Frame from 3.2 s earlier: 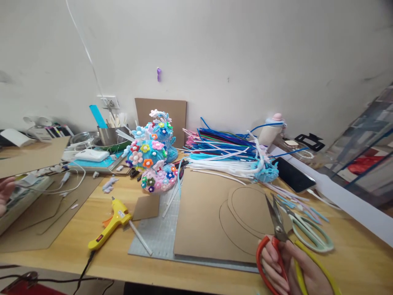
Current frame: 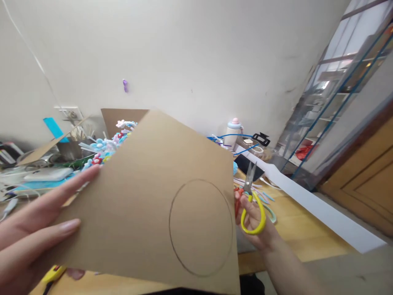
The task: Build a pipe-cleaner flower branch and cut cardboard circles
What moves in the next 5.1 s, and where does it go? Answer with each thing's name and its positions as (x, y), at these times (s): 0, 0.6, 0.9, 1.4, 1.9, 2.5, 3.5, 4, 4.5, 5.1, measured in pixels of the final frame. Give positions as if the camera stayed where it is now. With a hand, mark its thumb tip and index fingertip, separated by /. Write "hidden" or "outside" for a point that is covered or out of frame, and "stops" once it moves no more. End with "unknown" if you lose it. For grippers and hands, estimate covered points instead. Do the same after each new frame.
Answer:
red and yellow scissors: (247, 195) (254, 199) (232, 226) (228, 228) (227, 229) (226, 231) (230, 235) (225, 227) (231, 240) (230, 236)
square cardboard sheet with drawn circle: hidden (178, 173) (159, 169) (159, 176) (161, 180) (167, 188) (174, 193) (195, 181) (193, 196) (195, 200)
right hand: (239, 196)/(238, 194) (242, 196)/(240, 196) (232, 227)/(223, 237) (228, 230)/(219, 242) (224, 227)/(224, 251) (228, 227)/(226, 253) (237, 223)/(227, 262) (224, 228)/(224, 247) (231, 223)/(226, 266) (228, 222)/(222, 260)

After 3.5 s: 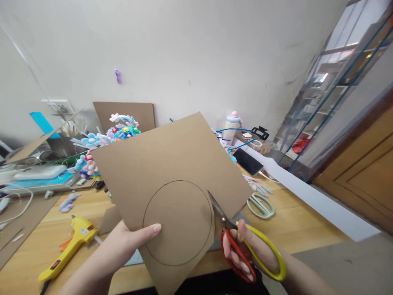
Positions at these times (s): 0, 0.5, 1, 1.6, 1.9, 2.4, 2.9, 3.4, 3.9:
red and yellow scissors: (230, 229) (225, 222) (231, 234) (229, 230) (227, 225) (227, 223) (229, 217) (229, 218) (232, 205)
square cardboard sheet with drawn circle: (172, 188) (193, 176) (192, 192) (194, 196) (197, 197) (197, 197) (200, 193) (199, 195) (200, 189)
left hand: (161, 222)/(160, 202) (177, 206)/(174, 199) (173, 213)/(169, 206) (177, 216)/(172, 205) (176, 217)/(172, 203) (175, 216)/(171, 204) (176, 219)/(172, 206) (172, 217)/(172, 203) (171, 215)/(171, 196)
right hand: (237, 218)/(227, 256) (224, 223)/(224, 241) (231, 218)/(226, 259) (227, 217)/(222, 254) (227, 219)/(222, 246) (223, 221)/(226, 247) (235, 211)/(226, 240) (227, 212)/(235, 239) (235, 192)/(234, 232)

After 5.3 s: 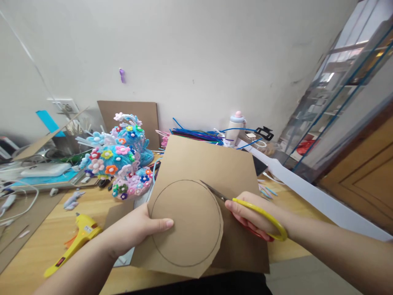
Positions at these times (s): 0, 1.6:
red and yellow scissors: (236, 206) (226, 202)
square cardboard sheet with drawn circle: (203, 203) (139, 158)
left hand: (174, 221)/(177, 202) (148, 196)/(138, 196)
right hand: (221, 201)/(248, 226) (247, 164)/(256, 156)

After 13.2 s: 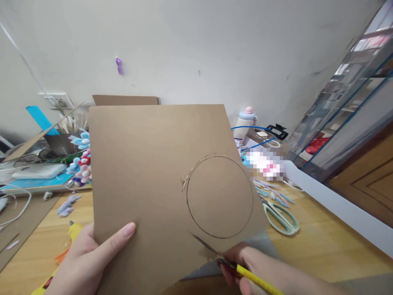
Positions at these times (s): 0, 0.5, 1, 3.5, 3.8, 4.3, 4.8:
red and yellow scissors: (232, 265) (233, 259) (230, 257) (251, 247) (246, 239) (232, 235) (220, 236)
square cardboard sheet with drawn circle: (169, 188) (175, 184) (170, 184) (217, 184) (218, 190) (216, 180) (214, 172)
left hand: (139, 221)/(132, 207) (147, 220)/(139, 206) (146, 223)/(139, 210) (196, 226)/(193, 209) (195, 218)/(190, 201) unknown
right hand: outside/(237, 288) (237, 278)/(221, 281) (213, 271)/(205, 265) (231, 253)/(245, 271) (230, 241)/(246, 270) (216, 228)/(217, 255) (204, 231)/(197, 223)

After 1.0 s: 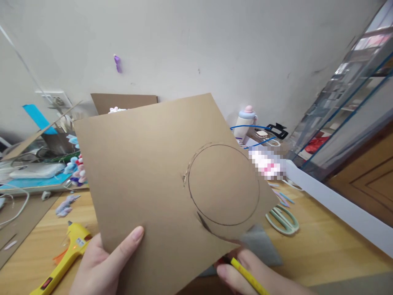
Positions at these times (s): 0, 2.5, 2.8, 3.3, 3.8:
red and yellow scissors: (230, 258) (251, 247) (246, 239) (232, 235) (220, 236)
square cardboard sheet with drawn circle: (169, 184) (217, 184) (218, 190) (215, 180) (214, 171)
left hand: (145, 224)/(138, 210) (196, 226)/(192, 209) (195, 218)/(189, 201) unknown
right hand: (213, 272)/(205, 266) (231, 253)/(245, 271) (230, 241)/(246, 271) (216, 228)/(217, 255) (204, 231)/(196, 222)

